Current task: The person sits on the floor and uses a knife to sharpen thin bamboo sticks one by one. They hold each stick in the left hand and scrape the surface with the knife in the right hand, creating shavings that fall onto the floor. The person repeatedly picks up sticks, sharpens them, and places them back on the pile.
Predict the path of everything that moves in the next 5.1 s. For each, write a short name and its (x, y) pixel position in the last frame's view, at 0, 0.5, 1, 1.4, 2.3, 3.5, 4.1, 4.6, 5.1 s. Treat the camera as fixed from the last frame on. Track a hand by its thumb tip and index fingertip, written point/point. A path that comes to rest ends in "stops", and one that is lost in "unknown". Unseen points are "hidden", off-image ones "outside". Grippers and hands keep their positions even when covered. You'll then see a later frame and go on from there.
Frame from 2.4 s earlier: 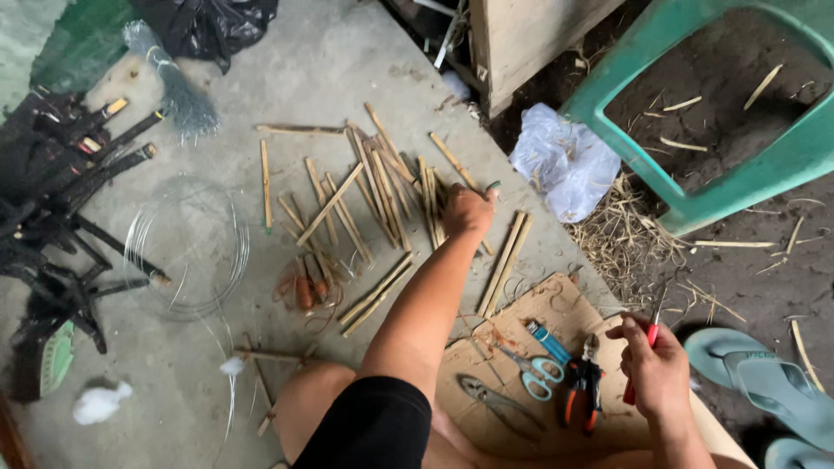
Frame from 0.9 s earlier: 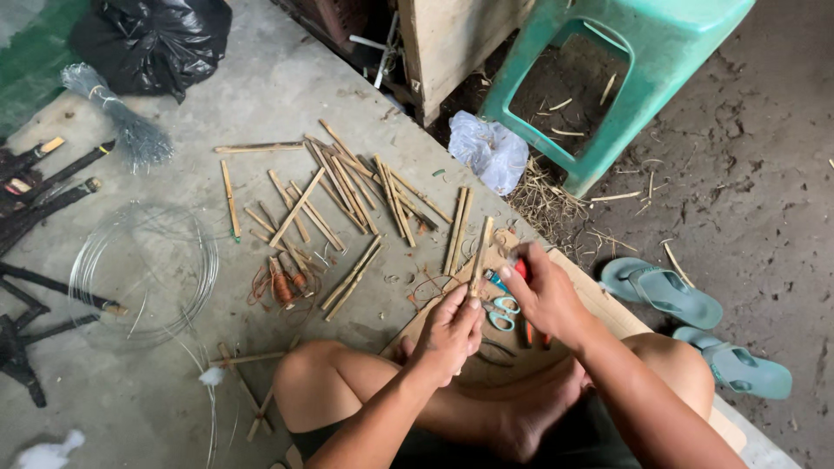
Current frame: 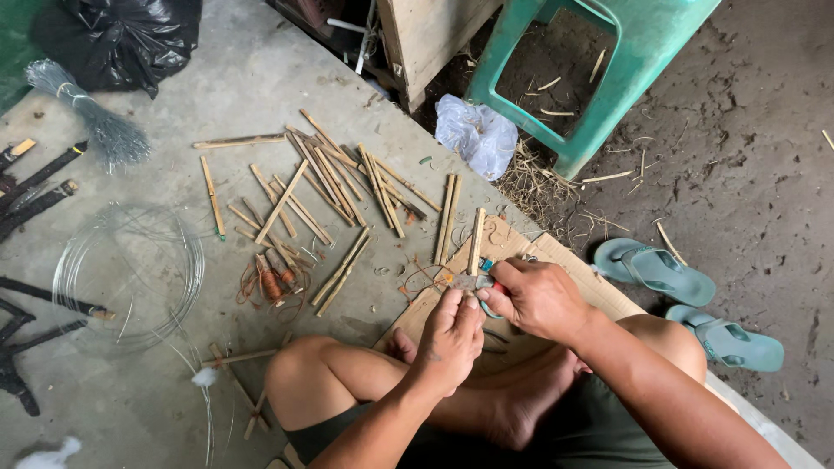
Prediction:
red-handled utility knife: (496, 285) (542, 244) (498, 283) (508, 254) (490, 281) (517, 236) (488, 285) (492, 281) (514, 245)
thin bamboo stick: (470, 287) (477, 283) (470, 281) (468, 305) (461, 283) (473, 296) (461, 291) (463, 286) (472, 311)
left hand: (474, 300)/(480, 308) (483, 312)/(488, 285) (474, 296)/(482, 306) (475, 305)/(481, 281) (464, 294)/(473, 303) (480, 315)/(483, 285) (464, 294)/(468, 304) (463, 294)/(469, 304) (474, 314)/(481, 287)
right hand: (482, 297)/(503, 286) (531, 233)/(546, 246) (484, 293)/(508, 285) (494, 258)/(514, 256) (476, 290)/(497, 278) (505, 235)/(522, 237) (476, 294)/(499, 287) (476, 292)/(501, 285) (498, 251)/(519, 249)

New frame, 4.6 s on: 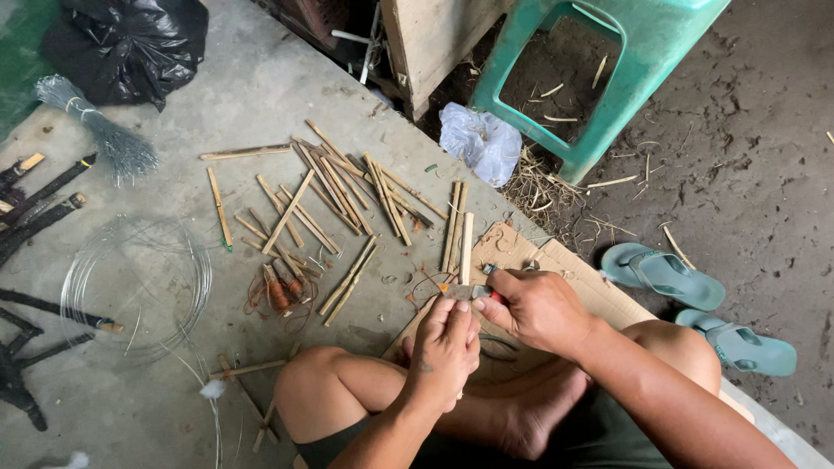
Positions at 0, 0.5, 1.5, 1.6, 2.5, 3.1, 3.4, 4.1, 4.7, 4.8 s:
red-handled utility knife: (493, 294) (514, 258) (496, 302) (494, 285) (505, 269) (481, 307) (486, 297) (506, 263) (495, 304) (494, 306)
thin bamboo stick: (464, 300) (474, 324) (470, 313) (472, 322) (452, 307) (456, 309) (457, 312) (464, 327) stops
left hand: (464, 307)/(470, 317) (476, 327)/(482, 300) (472, 317)/(483, 318) (472, 324)/(480, 309) (450, 311)/(467, 293) (462, 324)/(473, 315) (462, 327)/(466, 304) (467, 334)/(472, 304) (472, 327)/(476, 318) (473, 327)/(478, 330)
right hand: (478, 306)/(502, 298) (499, 264)/(519, 261) (484, 317)/(508, 308) (486, 300)/(509, 295) (504, 283)/(516, 284) (471, 318)/(492, 306) (476, 303)/(501, 295) (492, 273)/(516, 268) (485, 316)/(505, 306) (480, 318)/(504, 310)

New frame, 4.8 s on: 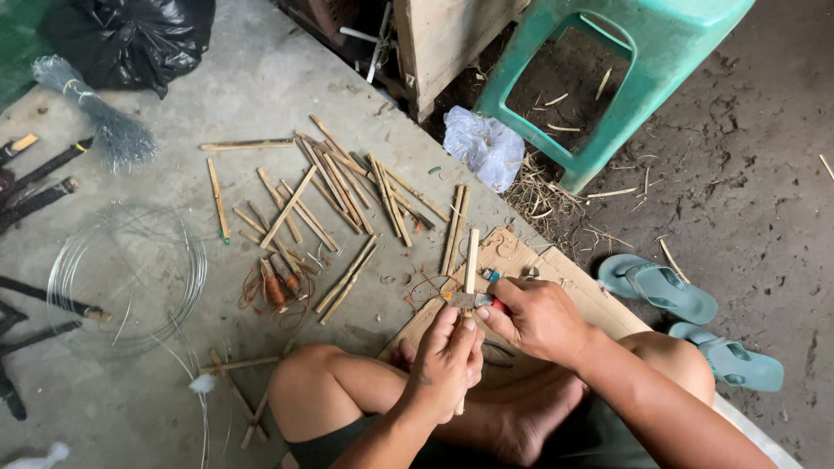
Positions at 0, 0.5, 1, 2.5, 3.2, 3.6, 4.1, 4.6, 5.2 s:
red-handled utility knife: (495, 302) (529, 235) (546, 264) (488, 288) (486, 290) (497, 268) (510, 249) (502, 273) (488, 288)
thin bamboo stick: (467, 320) (495, 331) (474, 350) (464, 276) (463, 281) (460, 300) (462, 314) (464, 290) (464, 283)
left hand: (473, 322)/(477, 326) (498, 353)/(499, 315) (475, 344)/(496, 317) (465, 306)/(464, 304) (466, 305)/(470, 311) (465, 316)/(464, 287) (466, 323)/(473, 300) (469, 308)/(474, 289) (468, 298)/(481, 302)
right hand: (480, 314)/(505, 307) (522, 235)/(540, 236) (514, 282)/(513, 278) (478, 300)/(493, 287) (477, 301)/(492, 285) (485, 278)/(505, 272) (497, 255)/(513, 251) (498, 276)/(512, 275) (476, 298)/(496, 288)

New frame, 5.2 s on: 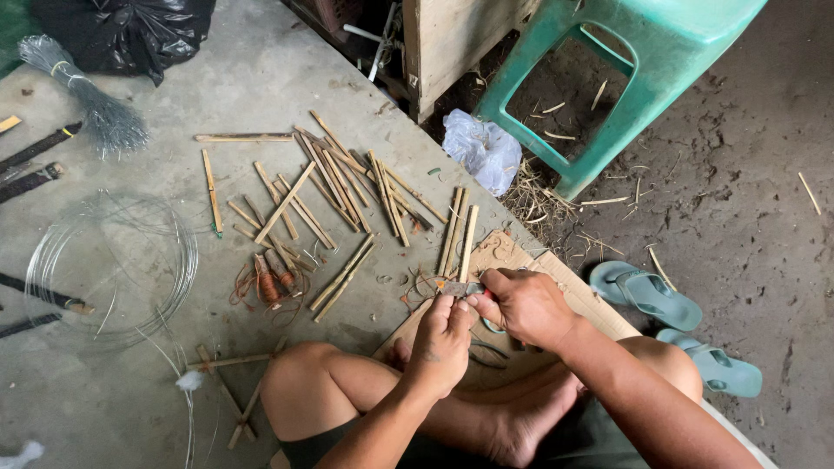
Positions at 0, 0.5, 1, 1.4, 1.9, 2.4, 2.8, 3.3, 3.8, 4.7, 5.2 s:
red-handled utility knife: (485, 290) (552, 244) (491, 296) (495, 271) (490, 300) (544, 235) (492, 295) (490, 302) (511, 271) (499, 287) (493, 291)
thin bamboo stick: (461, 285) (477, 299) (471, 286) (469, 294) (465, 294) (475, 295) (469, 289) (466, 298) (472, 319) (465, 309) (466, 314)
left hand: (464, 301)/(477, 305) (483, 320)/(492, 306) (473, 306)/(484, 304) (474, 317)/(482, 296) (469, 313)/(480, 320) (475, 321)/(482, 298) (475, 304)/(484, 306) (473, 320)/(486, 322) (478, 340)/(480, 304) (472, 328)/(478, 299) (476, 337)/(481, 303)
right hand: (473, 300)/(492, 291) (547, 237)/(555, 242) (483, 306)/(504, 296) (490, 279)/(511, 276) (481, 309)/(501, 300) (536, 240)/(545, 239) (486, 307)/(501, 292) (481, 312)/(500, 298) (500, 280)/(521, 276) (487, 299)/(508, 289) (487, 302)/(511, 292)

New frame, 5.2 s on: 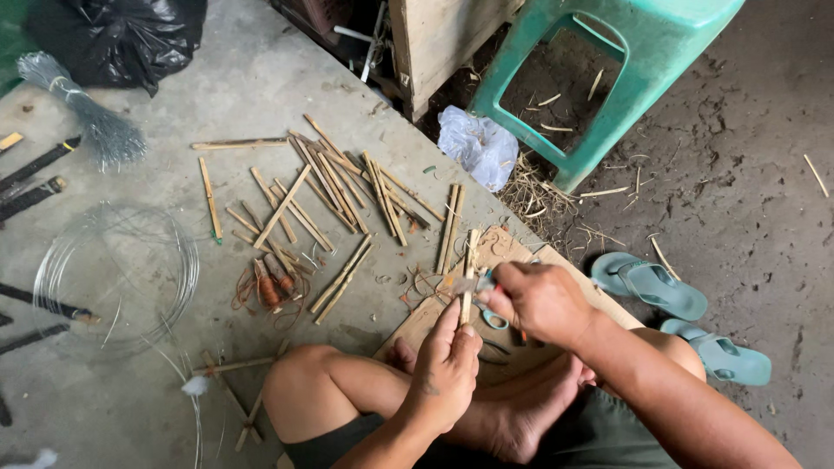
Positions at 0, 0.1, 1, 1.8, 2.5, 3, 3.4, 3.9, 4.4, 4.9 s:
red-handled utility knife: (491, 287) (505, 274) (484, 302) (494, 302) (518, 255) (498, 280) (539, 228) (506, 265) (519, 246) (515, 254)
thin bamboo stick: (465, 311) (470, 323) (462, 313) (468, 314) (470, 319) (465, 314) (473, 321) (464, 321) (471, 329) (472, 341)
left hand: (476, 333)/(480, 300) (477, 336)/(483, 306) (462, 310)/(475, 313) (466, 313)/(477, 311) (471, 322)/(479, 294) (467, 320)/(471, 288) (476, 340)/(481, 306) (466, 323)/(471, 291) (473, 327)/(487, 313) (473, 311)/(479, 284)
right hand: (486, 298)/(510, 287) (494, 285)/(516, 275) (475, 312)/(495, 300) (483, 315)/(505, 304) (518, 260)/(533, 261) (487, 294)/(511, 284) (531, 224)/(545, 231) (492, 275)/(516, 268) (498, 255)/(497, 261) (486, 257)/(494, 267)

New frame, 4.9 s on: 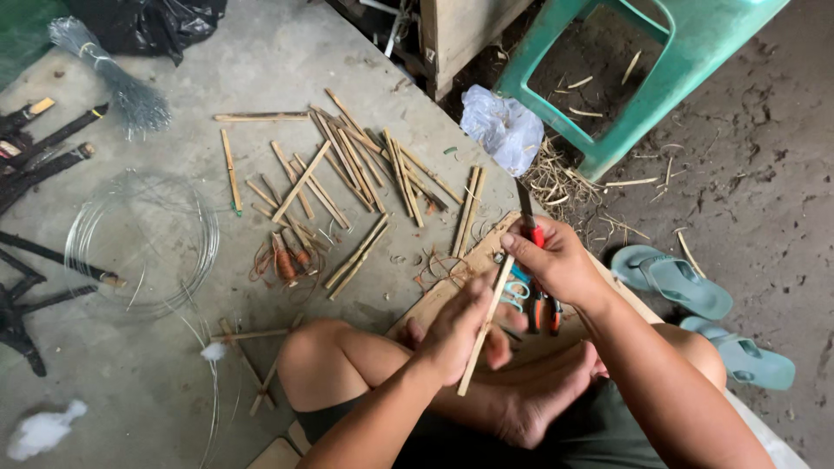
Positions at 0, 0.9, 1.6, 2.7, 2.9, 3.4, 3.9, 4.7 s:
red-handled utility knife: (536, 236) (526, 247) (518, 256) (523, 262) (524, 253) (523, 264) (576, 221) (555, 227)
thin bamboo stick: (486, 323) (473, 328) (471, 323) (471, 335) (471, 335) (476, 324) (483, 314) (498, 312)
left hand: (489, 292)/(495, 266) (486, 310)/(496, 276) (481, 313)/(493, 275) (484, 314)/(488, 272) (480, 313)/(488, 273) (482, 314)/(487, 276) (487, 315)/(500, 283) (495, 315)/(503, 308)
right hand: (504, 238)/(512, 249) (510, 253)/(534, 251) (506, 265)/(530, 259) (511, 268)/(535, 264) (510, 263)/(537, 259) (521, 273)/(541, 271) (577, 212)/(556, 227) (519, 237)/(521, 225)

